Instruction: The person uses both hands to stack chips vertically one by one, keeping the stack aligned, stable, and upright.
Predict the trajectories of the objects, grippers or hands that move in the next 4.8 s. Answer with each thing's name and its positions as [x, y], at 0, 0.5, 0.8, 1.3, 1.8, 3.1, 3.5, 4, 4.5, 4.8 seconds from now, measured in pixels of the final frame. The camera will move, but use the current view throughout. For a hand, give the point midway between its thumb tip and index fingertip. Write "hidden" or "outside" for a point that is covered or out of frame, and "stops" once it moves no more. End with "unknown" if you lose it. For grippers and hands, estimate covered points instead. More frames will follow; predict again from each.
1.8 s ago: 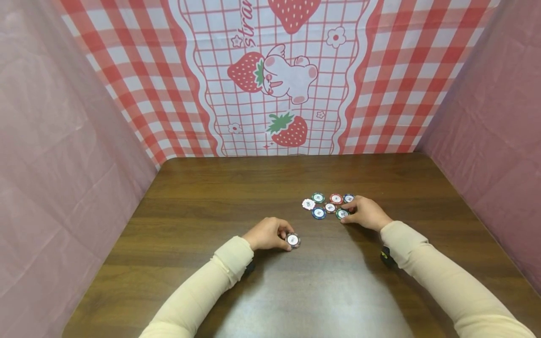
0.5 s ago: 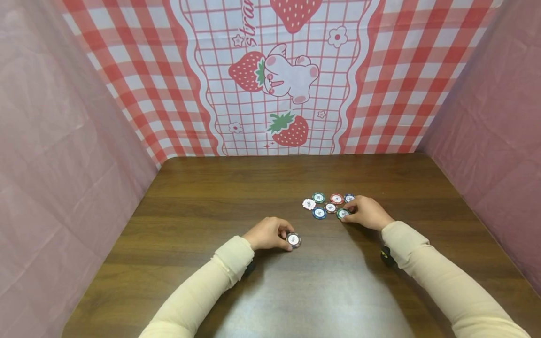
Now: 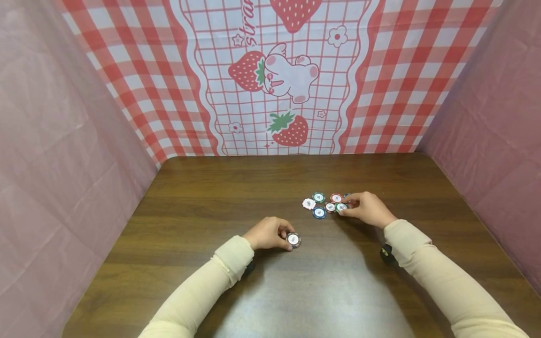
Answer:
green poker chip: [341, 207] [336, 199] [331, 200] [312, 210] [299, 223] [293, 237] stops
right hand: [345, 207] [341, 201] [335, 201] [317, 211] [304, 223] [296, 237] stops

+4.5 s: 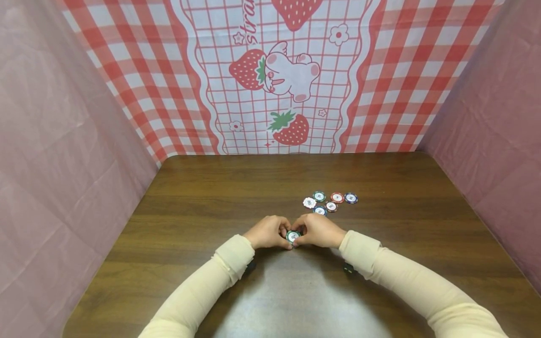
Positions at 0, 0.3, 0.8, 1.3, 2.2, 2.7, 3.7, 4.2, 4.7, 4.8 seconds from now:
right hand: [297, 238] [298, 237] [309, 220] [334, 199] [357, 189] [356, 192] [355, 197] stops

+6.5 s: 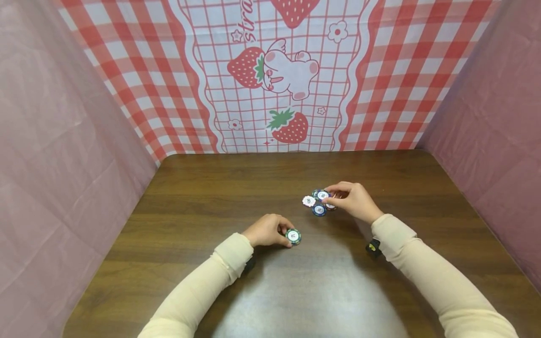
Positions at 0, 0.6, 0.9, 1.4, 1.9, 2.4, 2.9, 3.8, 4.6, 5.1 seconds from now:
blue poker chip: [323, 195] [307, 213] [303, 220] [298, 229] [294, 234] stops
right hand: [328, 197] [313, 213] [308, 221] [302, 230] [299, 235] [299, 235] [298, 235] [298, 235] [326, 193] [341, 186]

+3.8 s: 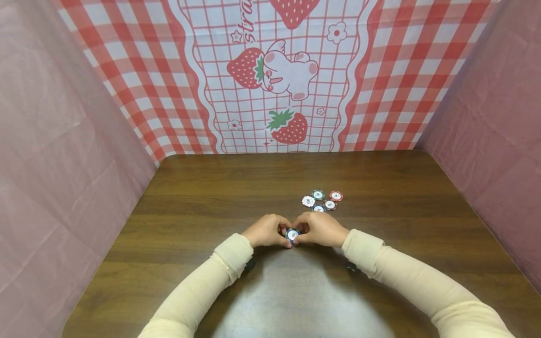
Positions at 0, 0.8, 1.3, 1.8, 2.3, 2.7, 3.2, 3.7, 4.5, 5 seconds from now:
right hand: [298, 235] [326, 193] [340, 186] [345, 189] [342, 193] [341, 194] [340, 196] [340, 197] [341, 198] [343, 194]

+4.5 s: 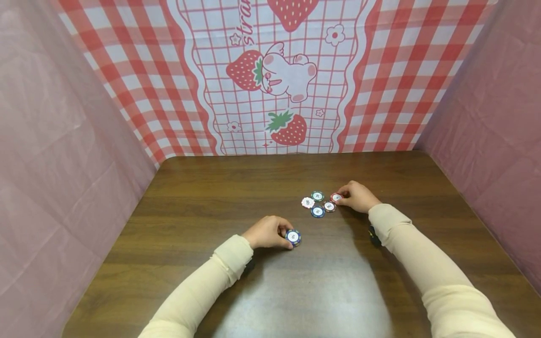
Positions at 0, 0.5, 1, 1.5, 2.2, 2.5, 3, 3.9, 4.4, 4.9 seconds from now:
red poker chip: [336, 197] [337, 195] [336, 190] [329, 191] [310, 206] [305, 212] [298, 223] [293, 233] stops
right hand: [341, 199] [343, 196] [341, 191] [334, 192] [315, 208] [311, 214] [304, 223] [297, 233] stops

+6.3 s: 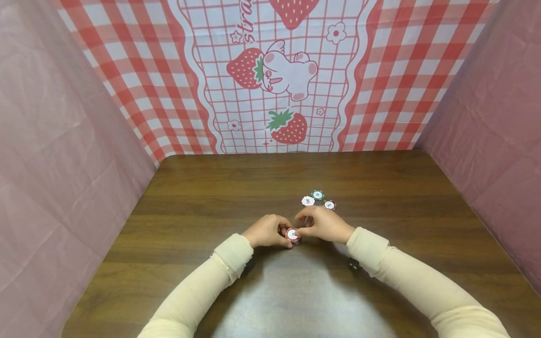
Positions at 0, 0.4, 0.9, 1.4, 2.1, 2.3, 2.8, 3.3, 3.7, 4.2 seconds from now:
right hand: [300, 226] [311, 206] [331, 189] [337, 193] [333, 200] [333, 201] [333, 204] stops

